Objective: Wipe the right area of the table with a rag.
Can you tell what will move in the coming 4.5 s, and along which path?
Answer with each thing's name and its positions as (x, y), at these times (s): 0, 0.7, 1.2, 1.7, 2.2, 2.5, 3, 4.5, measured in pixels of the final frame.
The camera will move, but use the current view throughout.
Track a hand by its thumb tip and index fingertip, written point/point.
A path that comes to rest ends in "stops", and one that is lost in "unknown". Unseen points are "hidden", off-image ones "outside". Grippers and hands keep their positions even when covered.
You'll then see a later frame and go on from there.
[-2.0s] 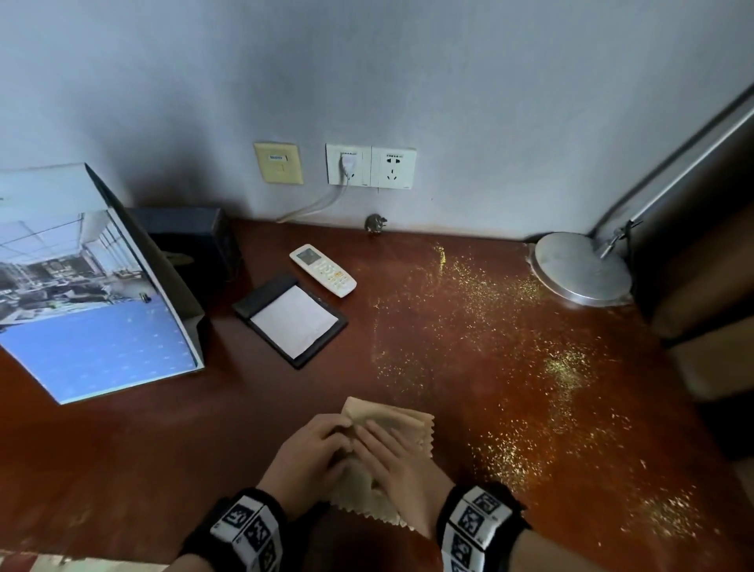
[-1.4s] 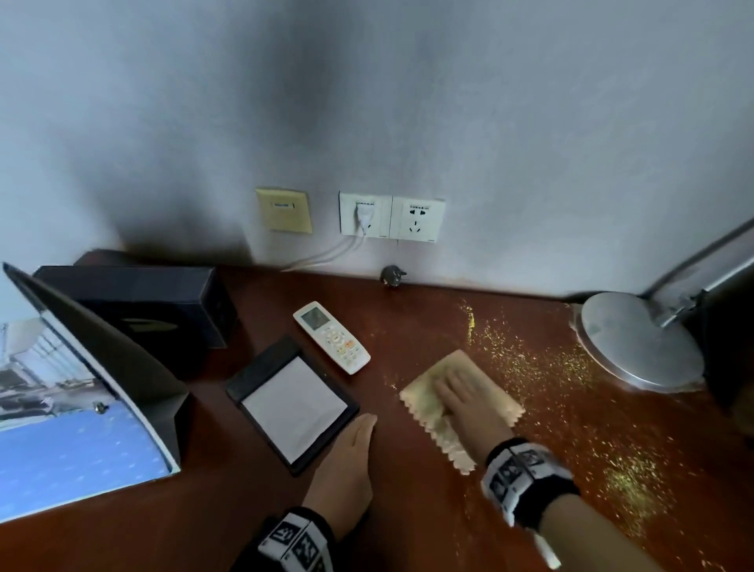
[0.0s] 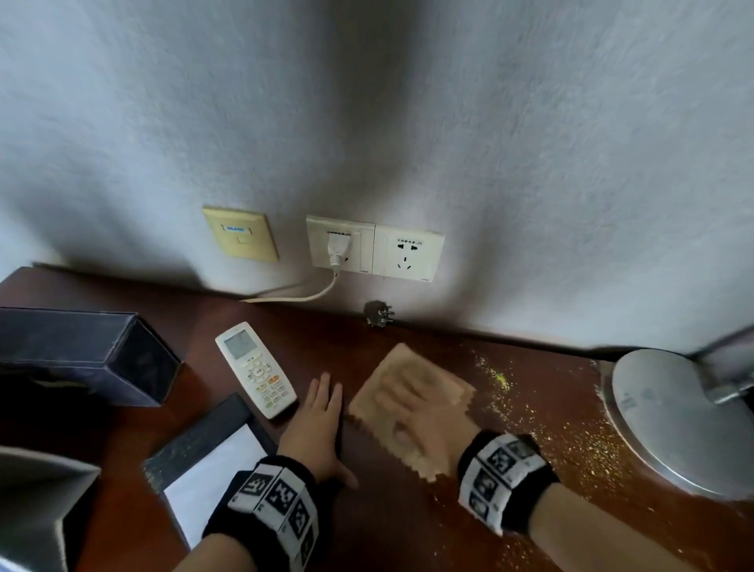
yellow cleaning rag: (410, 409) (426, 459) (461, 447) (548, 387) (512, 390) (442, 532) (408, 479) outside
left hand: (360, 475)/(336, 371) (376, 458)/(365, 366) (376, 470)/(365, 369) (374, 468)/(365, 368) (373, 465)/(364, 369) (372, 462)/(370, 389) (409, 539)/(436, 466) outside
right hand: (398, 425)/(384, 398) (422, 488)/(388, 440) (457, 477)/(425, 432) (527, 405)/(513, 358) (504, 424)/(473, 372) outside/(410, 547) outside/(536, 479) outside

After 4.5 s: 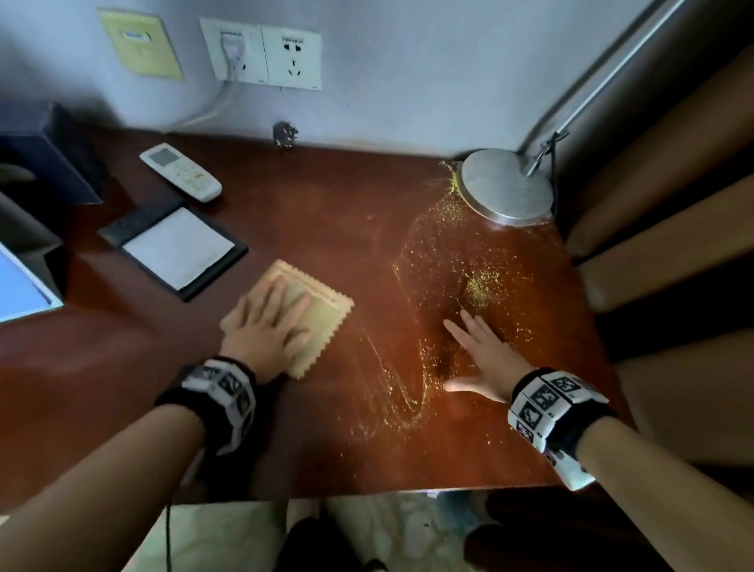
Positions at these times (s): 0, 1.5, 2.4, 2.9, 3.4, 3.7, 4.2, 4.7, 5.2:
yellow cleaning rag: (289, 318) (308, 309) (444, 461) (332, 349) (352, 234) (424, 367) (407, 303) (399, 374) (483, 477)
left hand: (308, 332)/(307, 291) (334, 320)/(325, 279) (428, 500)/(452, 458) (356, 352)/(337, 310) (376, 241)/(362, 207) (414, 386)/(433, 357) (427, 316)/(424, 281) (422, 395)/(405, 368) (490, 527)/(474, 488)
right hand: (443, 388)/(446, 317) (467, 386)/(456, 327) (485, 388)/(475, 332) (484, 351)/(476, 316) (495, 344)/(486, 291) (495, 343)/(486, 292) (497, 345)/(489, 296) (524, 397)/(515, 348) (496, 444)/(478, 399)

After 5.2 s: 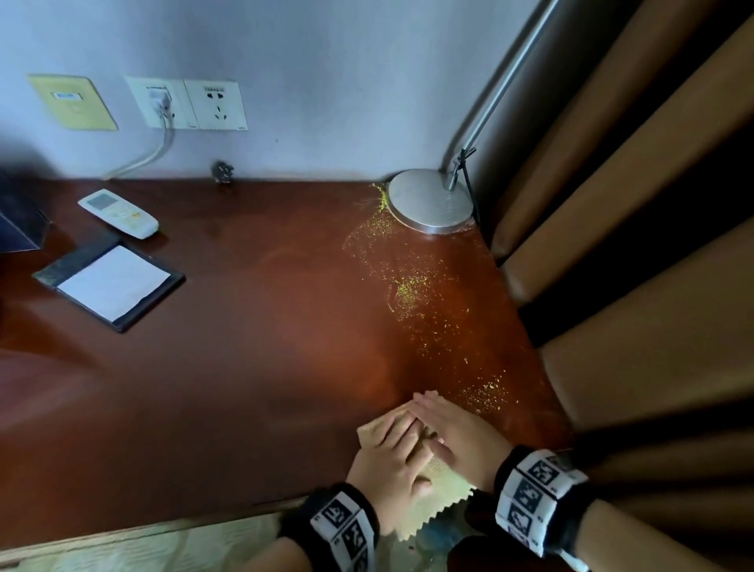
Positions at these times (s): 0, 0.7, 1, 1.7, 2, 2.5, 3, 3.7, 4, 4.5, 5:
yellow cleaning rag: (415, 466) (333, 361) (282, 340) (344, 268) (363, 203) (365, 193) (358, 198) (362, 221) (352, 215) (374, 262) (356, 209)
left hand: (424, 513)/(414, 480) (286, 309)/(298, 293) (221, 280)/(227, 250) (288, 256)/(281, 223) (304, 255)/(288, 210) (305, 255)/(288, 203) (305, 256)/(287, 204) (366, 234)/(375, 204) (358, 232)/(358, 203) (348, 288)/(366, 246) (360, 227)/(359, 193)
right hand: (421, 431)/(404, 392) (336, 430)/(320, 363) (290, 363)/(278, 357) (345, 282)/(338, 285) (358, 217)/(347, 192) (355, 201)/(349, 183) (350, 210)/(339, 190) (424, 226)/(404, 218) (444, 267)/(445, 244) (441, 275)/(443, 252) (444, 272)/(442, 250)

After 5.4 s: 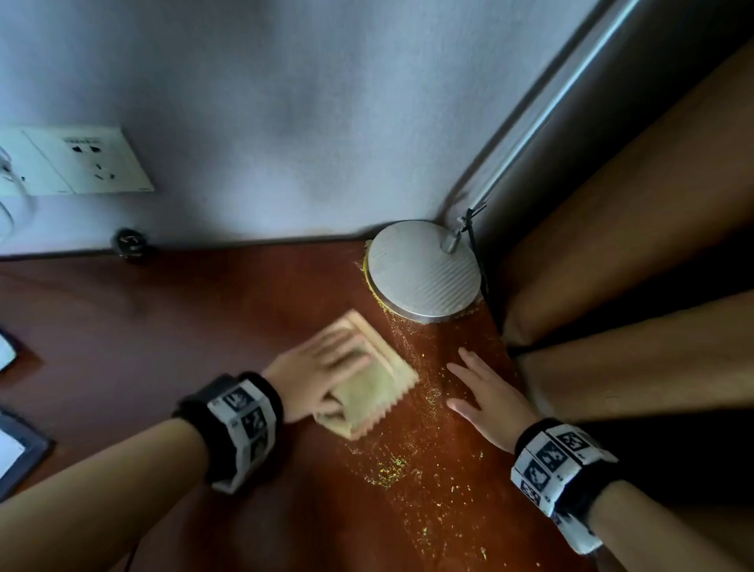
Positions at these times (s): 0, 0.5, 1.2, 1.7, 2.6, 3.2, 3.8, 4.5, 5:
yellow cleaning rag: (357, 375) (364, 477) outside outside outside outside outside outside (509, 487)
left hand: (326, 426)/(347, 362) (338, 522)/(356, 455) outside/(412, 560) outside outside outside/(343, 543) outside/(341, 541) outside/(310, 512) outside/(285, 498)
right hand: (446, 394)/(445, 355) (441, 423)/(443, 382) (469, 497)/(461, 444) (505, 565)/(488, 502) outside outside outside/(522, 553) outside (504, 519)/(476, 467)

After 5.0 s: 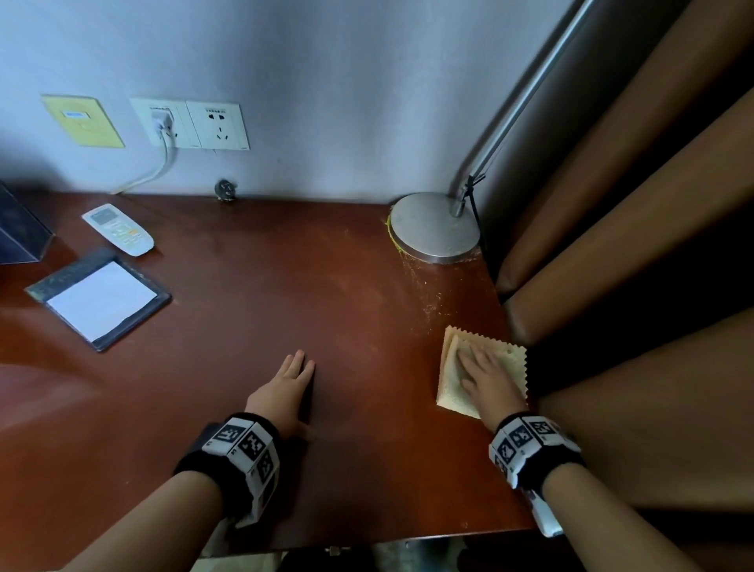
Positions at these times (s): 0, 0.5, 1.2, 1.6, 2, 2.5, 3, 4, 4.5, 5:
yellow cleaning rag: (481, 374) (445, 362) (386, 361) (406, 346) (468, 317) (437, 327) (425, 356) (372, 251) (366, 262) (359, 291)
left hand: (314, 430)/(314, 348) (314, 428)/(314, 345) (267, 361)/(270, 293) (290, 333)/(289, 273) (292, 326)/(293, 264) (293, 322)/(294, 258) (292, 308)/(296, 256) (298, 284)/(299, 230) (298, 280)/(296, 237) (301, 297)/(299, 252)
right hand: (474, 395)/(458, 360) (423, 359)/(418, 332) (347, 352)/(348, 324) (369, 324)/(366, 298) (434, 291)/(439, 265) (403, 299)/(402, 272) (396, 330)/(391, 317) (349, 227)/(355, 206) (341, 238)/(341, 214) (339, 271)/(333, 242)

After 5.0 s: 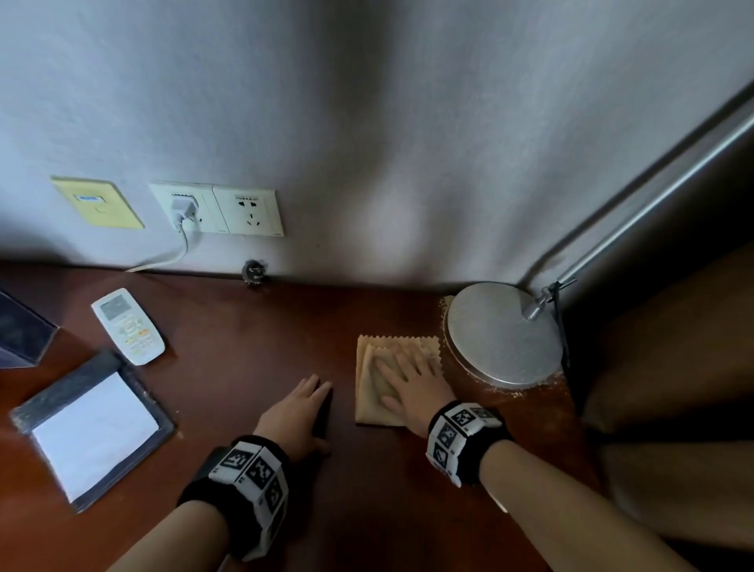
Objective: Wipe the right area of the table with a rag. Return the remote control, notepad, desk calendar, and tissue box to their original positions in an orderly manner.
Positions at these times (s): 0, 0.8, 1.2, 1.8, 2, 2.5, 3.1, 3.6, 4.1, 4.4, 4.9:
yellow cleaning rag: (398, 380) (366, 546) outside outside outside outside hidden hidden hidden hidden hidden
white remote control: (128, 327) (128, 327) (128, 327) (128, 327) (128, 327) (128, 327) (128, 327) (117, 319) (135, 311) (253, 332) (524, 479)
left hand: (333, 437)/(334, 368) outside outside outside outside outside (97, 351)/(94, 321) (113, 327)/(98, 304) (127, 324)/(120, 298) (238, 336)/(234, 310) (512, 477)/(504, 437)
right hand: (382, 394)/(376, 352) outside/(322, 563) outside outside outside outside/(154, 531) (133, 366)/(157, 340) (117, 349)/(149, 311) (145, 342)/(164, 312) (255, 379)/(284, 336) (523, 541)/(556, 494)

